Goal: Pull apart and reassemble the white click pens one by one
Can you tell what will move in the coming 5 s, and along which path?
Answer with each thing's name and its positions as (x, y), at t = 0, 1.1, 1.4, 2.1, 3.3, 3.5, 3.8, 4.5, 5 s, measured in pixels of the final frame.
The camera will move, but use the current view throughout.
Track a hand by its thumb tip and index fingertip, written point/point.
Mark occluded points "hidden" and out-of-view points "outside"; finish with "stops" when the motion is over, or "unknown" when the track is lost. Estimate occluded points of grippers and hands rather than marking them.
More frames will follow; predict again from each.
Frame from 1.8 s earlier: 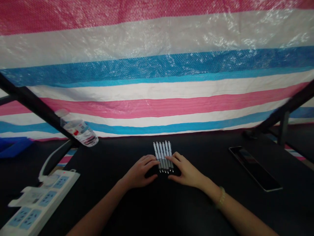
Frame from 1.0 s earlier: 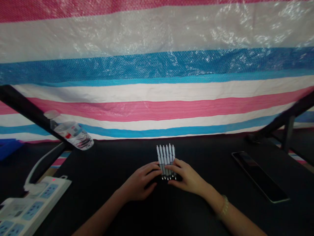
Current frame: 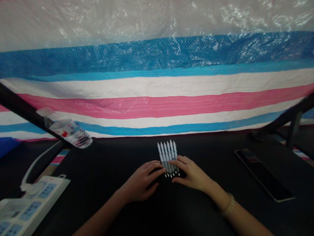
white click pen with grey grip: (161, 159) (161, 159) (161, 159) (162, 159) (160, 172) stops
left hand: (156, 183)/(167, 172) (155, 183)/(167, 173) (156, 183)/(169, 173) (156, 176)/(168, 165) (159, 167)/(161, 160) (160, 168)/(161, 167) (160, 167)/(161, 166) (160, 166)/(161, 163) (159, 166)/(161, 163)
right hand: (172, 182)/(168, 164) (172, 181)/(168, 162) (171, 178)/(168, 162) (175, 167)/(172, 169) (167, 191)/(168, 207) (164, 192)/(168, 208) (164, 191)/(168, 206) (165, 189)/(161, 195) (165, 189)/(161, 198)

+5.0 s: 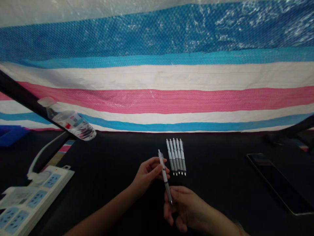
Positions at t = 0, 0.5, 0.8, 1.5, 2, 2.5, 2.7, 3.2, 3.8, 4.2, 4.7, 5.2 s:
white click pen with grey grip: (165, 175) (164, 176) (164, 176) (157, 166) (153, 161) (164, 176) (164, 178) (163, 175) stops
left hand: (164, 165)/(166, 162) (163, 165)/(165, 161) (163, 164)/(165, 161) (155, 156)/(155, 153) (150, 151)/(150, 149) (164, 168)/(163, 165) (164, 168)/(164, 165) (162, 166)/(162, 161) (162, 166)/(163, 161) (163, 166)/(163, 161) (162, 164)/(161, 153) (163, 167)/(158, 152)
right hand: (169, 190)/(164, 197) (169, 189)/(164, 197) (169, 189)/(163, 196) (165, 211)/(168, 207) (166, 214)/(170, 208) (167, 200)/(169, 199) (169, 192)/(168, 203) (170, 185)/(163, 198) (167, 192)/(166, 198) (166, 192)/(165, 198) (169, 187)/(158, 195) (170, 191)/(163, 191)

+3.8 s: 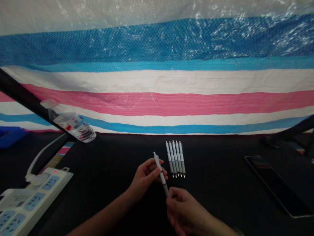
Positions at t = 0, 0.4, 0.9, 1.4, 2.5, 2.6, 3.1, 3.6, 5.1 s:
white click pen with grey grip: (162, 176) (162, 176) (161, 176) (162, 178) (162, 179) (160, 176) (164, 157) stops
white click pen with grey grip: (170, 159) (170, 159) (170, 159) (170, 159) (170, 159) (170, 159) (170, 159) (170, 159) (162, 181)
left hand: (162, 168)/(162, 163) (162, 168)/(163, 162) (161, 166)/(160, 155) (163, 168)/(158, 154) (161, 166)/(155, 154) (161, 164)/(154, 152) (165, 150)/(164, 139) (161, 167)/(161, 155) (159, 171)/(161, 175)
right hand: (166, 194)/(165, 201) (166, 194)/(165, 200) (168, 189)/(158, 197) (170, 194)/(162, 194) (171, 194)/(164, 196) (173, 193)/(165, 194) (172, 182)/(165, 178) (171, 183)/(167, 181) (170, 196)/(166, 212)

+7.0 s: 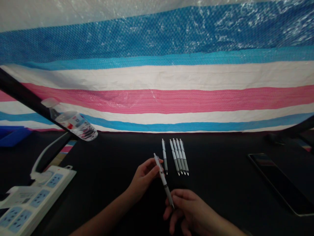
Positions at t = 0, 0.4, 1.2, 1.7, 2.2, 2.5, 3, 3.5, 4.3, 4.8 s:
white click pen with grey grip: (163, 179) (162, 178) (155, 167) (161, 176) (164, 182) (164, 179) (163, 178) stops
left hand: (160, 166)/(162, 162) (159, 166)/(161, 162) (150, 156)/(151, 152) (157, 164)/(158, 160) (161, 170)/(162, 168) (159, 167)/(160, 165) (159, 167)/(160, 163) (159, 167)/(160, 165) (159, 165)/(158, 152) (161, 166)/(157, 153)
right hand: (170, 197)/(168, 201) (166, 210)/(169, 207) (167, 221)/(171, 211) (167, 213)/(172, 206) (172, 195)/(170, 206) (171, 194)/(171, 200) (173, 189)/(169, 201) (171, 192)/(169, 201) (172, 190)/(161, 196) (170, 190)/(166, 189)

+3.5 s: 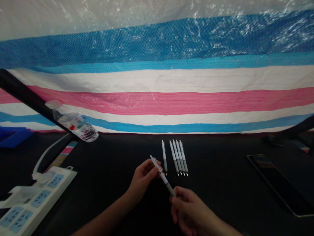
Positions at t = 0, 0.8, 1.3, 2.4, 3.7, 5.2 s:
white click pen with grey grip: (163, 178) (160, 177) (161, 179) (165, 180) (163, 183) (162, 157)
left hand: (159, 167)/(160, 165) (159, 165)/(158, 153) (161, 166)/(157, 154) (163, 170)/(154, 157) (163, 169)/(158, 158) (161, 168)/(161, 157)
right hand: (171, 193)/(169, 202) (171, 190)/(160, 196) (170, 190)/(166, 189) (167, 193)/(168, 211) (173, 191)/(166, 194) (176, 180)/(169, 177)

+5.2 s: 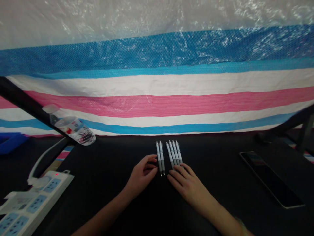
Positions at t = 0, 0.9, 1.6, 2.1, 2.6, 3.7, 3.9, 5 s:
white click pen with grey grip: (171, 158) (166, 180) (166, 192) (166, 189) (165, 189) (162, 183) (160, 182) (164, 187)
left hand: (158, 169)/(158, 157) (157, 178)/(156, 180) (158, 185)/(154, 194) (155, 187)/(154, 189) (151, 187)/(151, 190) (146, 181)/(145, 184) (144, 180)/(144, 182) (151, 186)/(150, 188)
right hand: (173, 180)/(166, 178) (183, 175)/(182, 181) (178, 190)/(175, 198) (182, 186)/(181, 200) (184, 188)/(183, 201) (191, 185)/(194, 189) (197, 183)/(199, 186) (184, 190)/(180, 196)

